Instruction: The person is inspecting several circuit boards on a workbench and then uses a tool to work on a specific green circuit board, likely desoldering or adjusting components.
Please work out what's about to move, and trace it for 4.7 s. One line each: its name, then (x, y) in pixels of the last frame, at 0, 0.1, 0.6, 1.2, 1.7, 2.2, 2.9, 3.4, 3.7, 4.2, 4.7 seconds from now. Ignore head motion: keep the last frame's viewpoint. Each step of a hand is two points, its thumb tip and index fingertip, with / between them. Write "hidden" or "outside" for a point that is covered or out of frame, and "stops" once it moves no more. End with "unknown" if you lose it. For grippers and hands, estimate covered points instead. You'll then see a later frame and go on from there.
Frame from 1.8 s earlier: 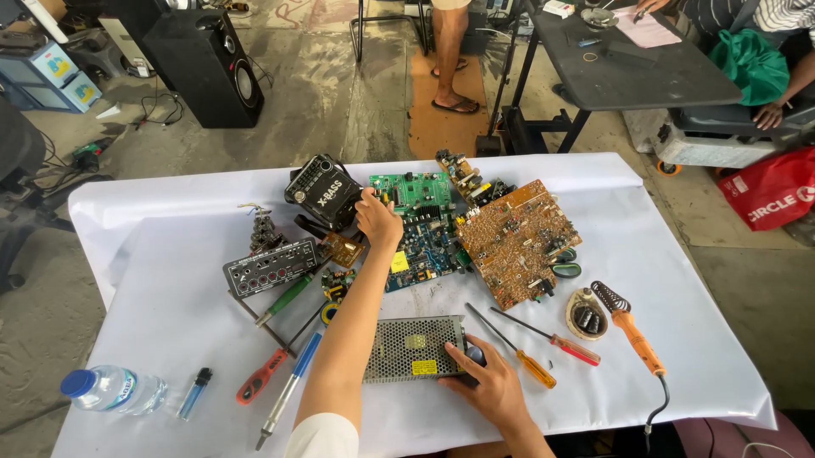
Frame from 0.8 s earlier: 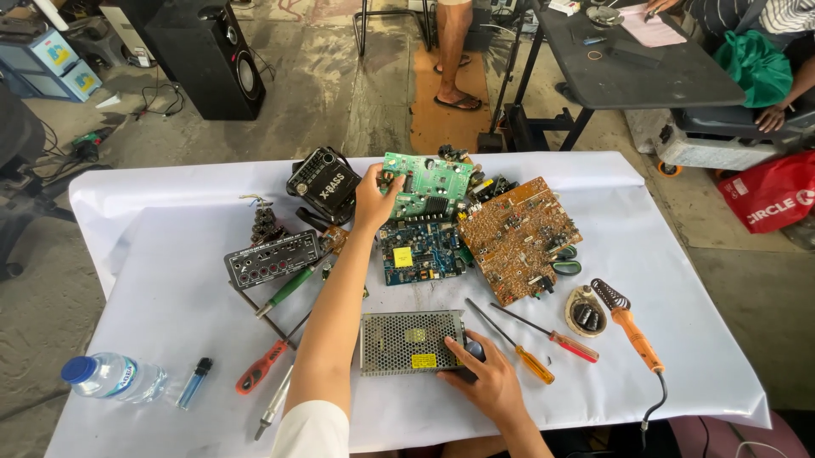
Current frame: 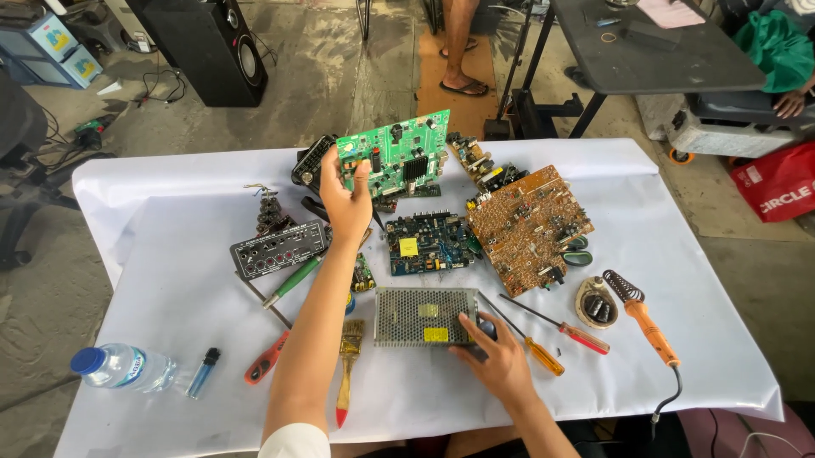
green circuit board with black heatsink: (393, 155) (387, 156) (377, 168) (371, 171) (354, 170) (355, 168) (355, 176) (360, 179) (367, 182) (366, 185) (378, 192)
perforated metal power supply: (427, 317) (425, 308) (425, 288) (419, 287) (419, 287) (419, 287) (419, 287) (420, 259) (420, 254) stops
blue circuit board with yellow transformer: (429, 243) (429, 243) (429, 243) (429, 243) (422, 237) (407, 208) (404, 174) stops
small blue-gray screwdriver: (486, 327) (484, 317) (484, 296) hidden hidden hidden (433, 277) (432, 262) (421, 261) (455, 252) (451, 250)
left hand: (363, 164)/(343, 144) (355, 169)/(331, 148) (328, 190)/(299, 166) (324, 192)/(298, 169) (311, 191)/(275, 168) (309, 194)/(276, 170) (307, 202)/(275, 182) (311, 200)/(277, 178) (316, 202)/(283, 181) (314, 204)/(281, 184) (326, 210)/(296, 190)
right hand: (453, 351)/(462, 316) (454, 339)/(460, 306) (454, 314)/(461, 283) (413, 229)/(431, 206) (418, 211)/(441, 228) (407, 217)/(429, 215) (433, 334)/(407, 286) (413, 289)/(413, 265) (404, 280)/(405, 266) (428, 293)/(439, 247) (425, 284)/(431, 246)

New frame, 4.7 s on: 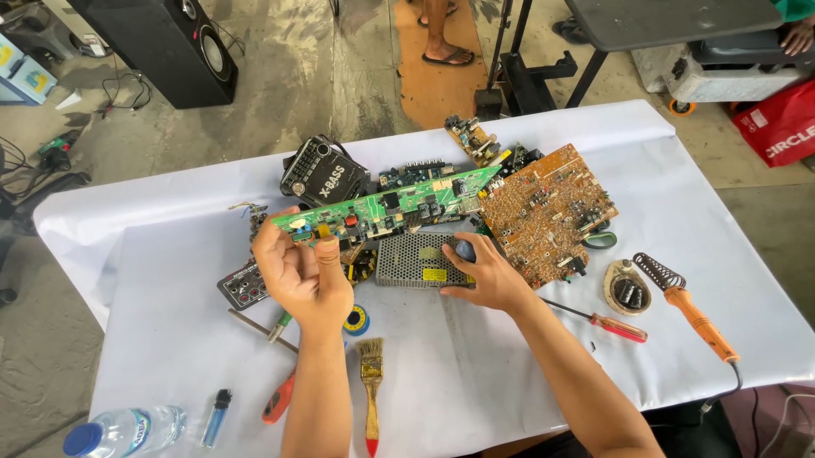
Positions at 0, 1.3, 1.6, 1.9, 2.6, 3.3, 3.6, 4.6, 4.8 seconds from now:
green circuit board with black heatsink: (385, 210) (394, 219) stops
small blue-gray screwdriver: (465, 251) (499, 237) (498, 235) (478, 233) (496, 226) (514, 219) (503, 226) (492, 238) (500, 232)
left hand: (326, 239)/(288, 220) (334, 244)/(297, 224) (332, 242)/(297, 222) (336, 244)/(301, 224) (336, 244)/(301, 224) (331, 244)/(297, 224) (337, 244)/(302, 225) (336, 243)/(300, 222) (339, 242)/(307, 220)
right hand: (441, 290)/(442, 248) (471, 261)/(468, 239) (455, 294)/(475, 234) (439, 298)/(463, 230) (444, 287)/(460, 226) (481, 270)/(489, 223) (474, 271)/(483, 236) (469, 272)/(474, 238) (484, 254)/(484, 229)

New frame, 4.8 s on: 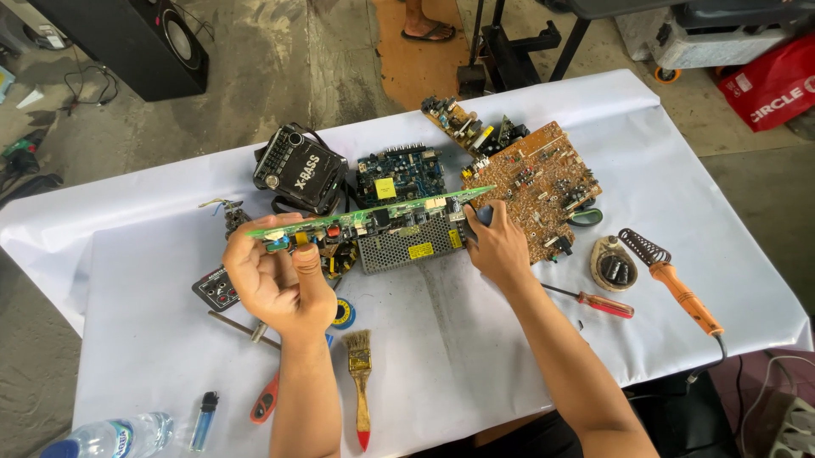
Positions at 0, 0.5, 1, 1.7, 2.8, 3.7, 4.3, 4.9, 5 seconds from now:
green circuit board with black heatsink: (368, 219) (396, 210) (399, 268) (436, 342) (450, 341) stops
left hand: (306, 243)/(270, 222) (333, 225)/(307, 200) (379, 266)/(356, 245) (406, 315)/(367, 308) (437, 326)/(392, 325) (434, 262)/(428, 197) (434, 265)/(430, 202) (460, 383)/(440, 300) (466, 428)/(440, 335)
right hand: (469, 240)/(468, 214) (479, 221)/(475, 226) (470, 226)/(461, 214) (468, 220)/(461, 216) (467, 223)/(466, 222) (468, 213)/(468, 222) (470, 214)/(470, 212) (466, 223)/(471, 215) (465, 220)/(471, 208)

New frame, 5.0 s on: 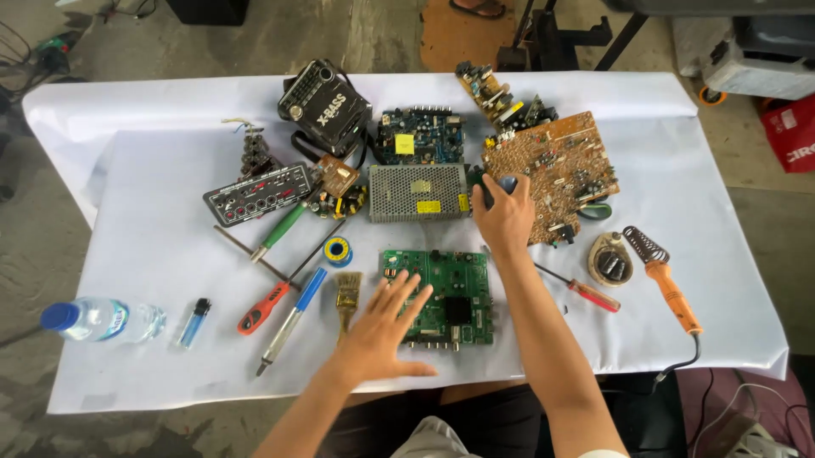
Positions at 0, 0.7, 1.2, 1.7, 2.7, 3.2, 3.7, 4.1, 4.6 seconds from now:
small blue-gray screwdriver: (506, 184) (507, 277) (506, 291) (492, 296) (415, 340) (357, 307) (361, 298) (399, 235) (397, 244)
amber-handled screwdriver: hidden (546, 313) (546, 313) (546, 313) (546, 313) (542, 318) (580, 307) (540, 291) (556, 296)
wooden paintbrush with red tip: (346, 312) (346, 312) (346, 312) (346, 312) (346, 312) (346, 312) (327, 323) (334, 304) (334, 304)
left hand: (438, 373)/(431, 287) (438, 351)/(422, 336) (436, 350)/(426, 334) (406, 347)/(403, 337) (427, 348)/(423, 332) (367, 311)/(363, 297) (366, 298)/(366, 277) (424, 238)/(407, 222) (417, 247)/(403, 235)
right hand: (476, 186)/(485, 176) (496, 282)/(497, 252) (492, 302)/(516, 280) (480, 304)/(494, 279) (467, 345)/(482, 320) (538, 328)/(550, 318) (585, 309)/(589, 300) (548, 292)/(542, 279) (549, 288)/(553, 288)

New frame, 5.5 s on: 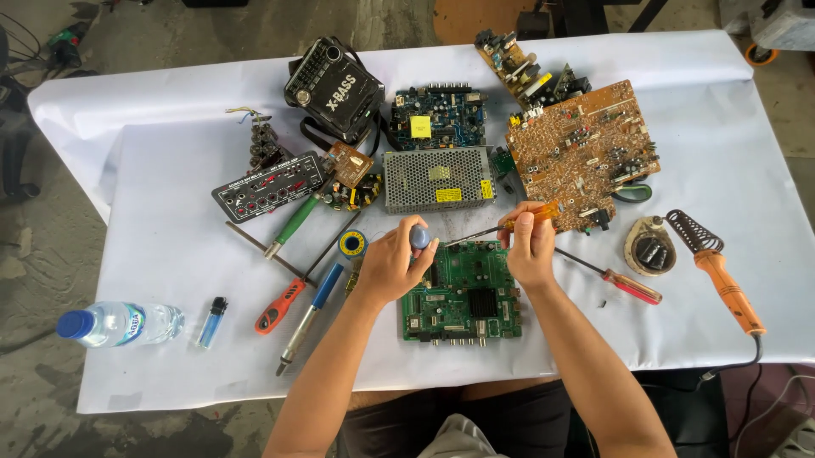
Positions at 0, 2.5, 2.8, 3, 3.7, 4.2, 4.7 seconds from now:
small blue-gray screwdriver: (419, 239) (560, 287) stops
amber-handled screwdriver: (522, 220) (596, 226) (600, 226) (595, 230) (583, 235) (570, 235) (563, 243)
blue and silver desoldering pump: (309, 318) (309, 318) (309, 318) (309, 318) (307, 308) (406, 258) (421, 230)
right hand: (530, 215)/(513, 217) (591, 231)/(583, 205) (593, 234)/(585, 206) (599, 234)/(583, 211) (578, 241)/(570, 214) (565, 241)/(557, 215) (559, 248)/(552, 220)

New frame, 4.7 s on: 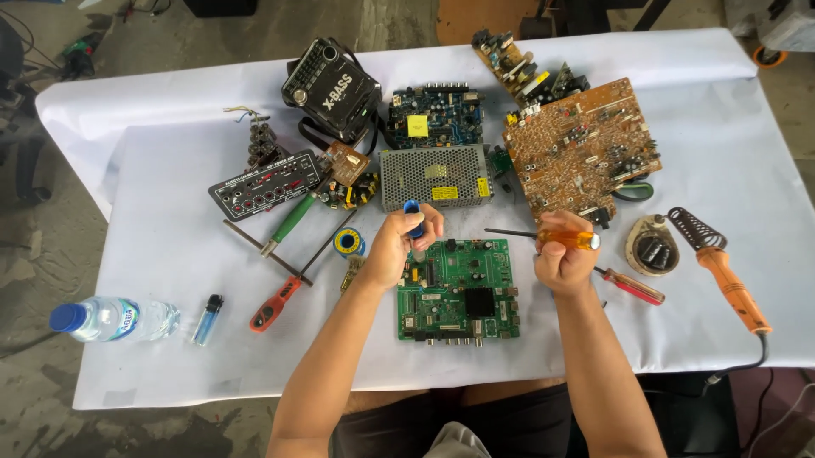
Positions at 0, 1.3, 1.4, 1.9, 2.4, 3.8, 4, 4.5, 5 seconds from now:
amber-handled screwdriver: (559, 238) (503, 215) (499, 219) (502, 214) (510, 225) (493, 229) (505, 224) (500, 231) (488, 237)
blue and silver desoldering pump: (414, 225) (380, 220) (381, 220) (388, 232) (381, 230) (392, 231) (387, 237) (383, 233) (356, 227)
left hand: (418, 216)/(441, 233) (349, 215)/(414, 245) (353, 212)/(409, 247) (384, 236)/(408, 254) (379, 238)/(409, 250) (379, 230)/(425, 242) (367, 238)/(422, 248) (360, 231)/(417, 244) (326, 230)/(389, 232)
right hand: (554, 243)/(549, 215) (510, 218)/(491, 214) (503, 222)/(488, 218) (509, 216)/(492, 215) (507, 233)/(494, 221) (488, 241)/(485, 220) (505, 236)/(499, 216) (492, 248)/(487, 226) (482, 253)/(486, 230)

